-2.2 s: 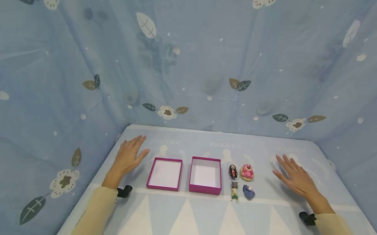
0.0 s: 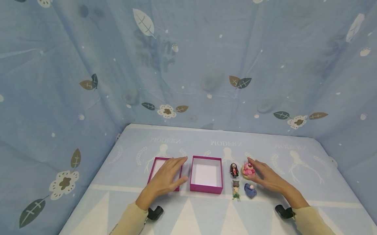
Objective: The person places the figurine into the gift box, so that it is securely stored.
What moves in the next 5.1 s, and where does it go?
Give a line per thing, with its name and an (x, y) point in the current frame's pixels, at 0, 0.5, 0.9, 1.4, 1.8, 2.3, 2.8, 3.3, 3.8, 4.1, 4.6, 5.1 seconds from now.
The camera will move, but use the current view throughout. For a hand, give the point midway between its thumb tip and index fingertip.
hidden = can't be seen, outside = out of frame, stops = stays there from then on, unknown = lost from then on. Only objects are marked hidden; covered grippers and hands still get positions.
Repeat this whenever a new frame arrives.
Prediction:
pink bear figurine on yellow base: (249, 170) (249, 170) (249, 170) (249, 170) (249, 171) (249, 172) (249, 171) (249, 167) (249, 162) (245, 162) (234, 161) (226, 162)
left hand: (186, 168) (189, 172) (192, 176) (193, 178) (193, 178) (193, 176) stops
right hand: (247, 168) (248, 170) (248, 171) (248, 172) (248, 172) (248, 173) (248, 173) (249, 167) (248, 162) (243, 162) (232, 162) (224, 163)

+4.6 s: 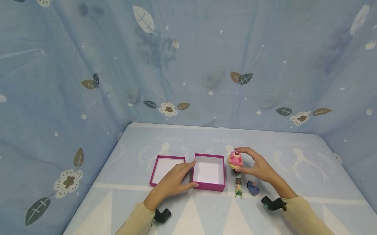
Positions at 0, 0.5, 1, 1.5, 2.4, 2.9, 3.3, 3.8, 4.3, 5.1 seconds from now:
pink bear figurine on yellow base: (236, 160) (228, 162) (222, 164) (219, 164) (215, 166) (215, 167) (215, 167) stops
right hand: (234, 161) (226, 162) (221, 164) (218, 164) (214, 167) stops

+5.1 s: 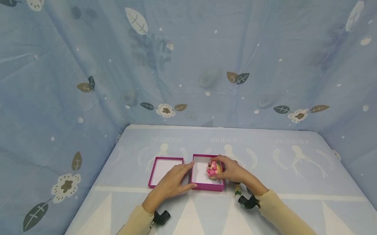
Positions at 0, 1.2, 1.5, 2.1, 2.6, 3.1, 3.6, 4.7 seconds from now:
right hand: (210, 169) (211, 168) (211, 168) (221, 165) (250, 169) (253, 177) (250, 185) (249, 186)

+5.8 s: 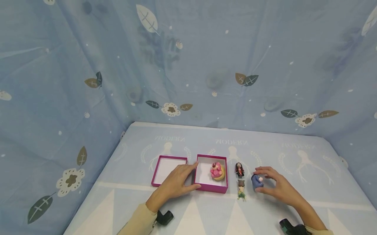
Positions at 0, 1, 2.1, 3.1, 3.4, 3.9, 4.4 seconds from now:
blue crescent-shaped figurine: (257, 181) (237, 176) (228, 168) (218, 172) (217, 173) (216, 175) (215, 177)
right hand: (253, 181) (232, 178) (224, 169) (215, 174) (215, 175) (214, 178) (214, 180)

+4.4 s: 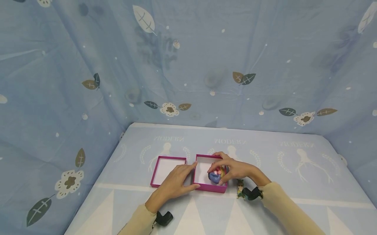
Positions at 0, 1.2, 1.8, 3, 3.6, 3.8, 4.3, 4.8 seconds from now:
right hand: (213, 179) (216, 183) (214, 182) (215, 176) (222, 176) (223, 176) (233, 170) (244, 165)

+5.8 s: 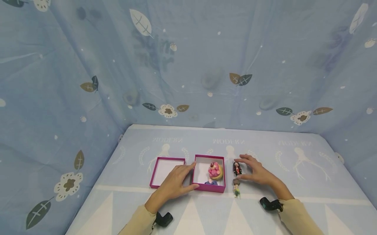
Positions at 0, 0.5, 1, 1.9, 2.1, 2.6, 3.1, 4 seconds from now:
black-haired girl figurine: (237, 169) (237, 168) (237, 169) (238, 166) (238, 165) (235, 161) (230, 160) (215, 163)
right hand: (235, 169) (234, 169) (235, 170) (236, 167) (236, 166) (233, 162) (228, 161) (213, 164)

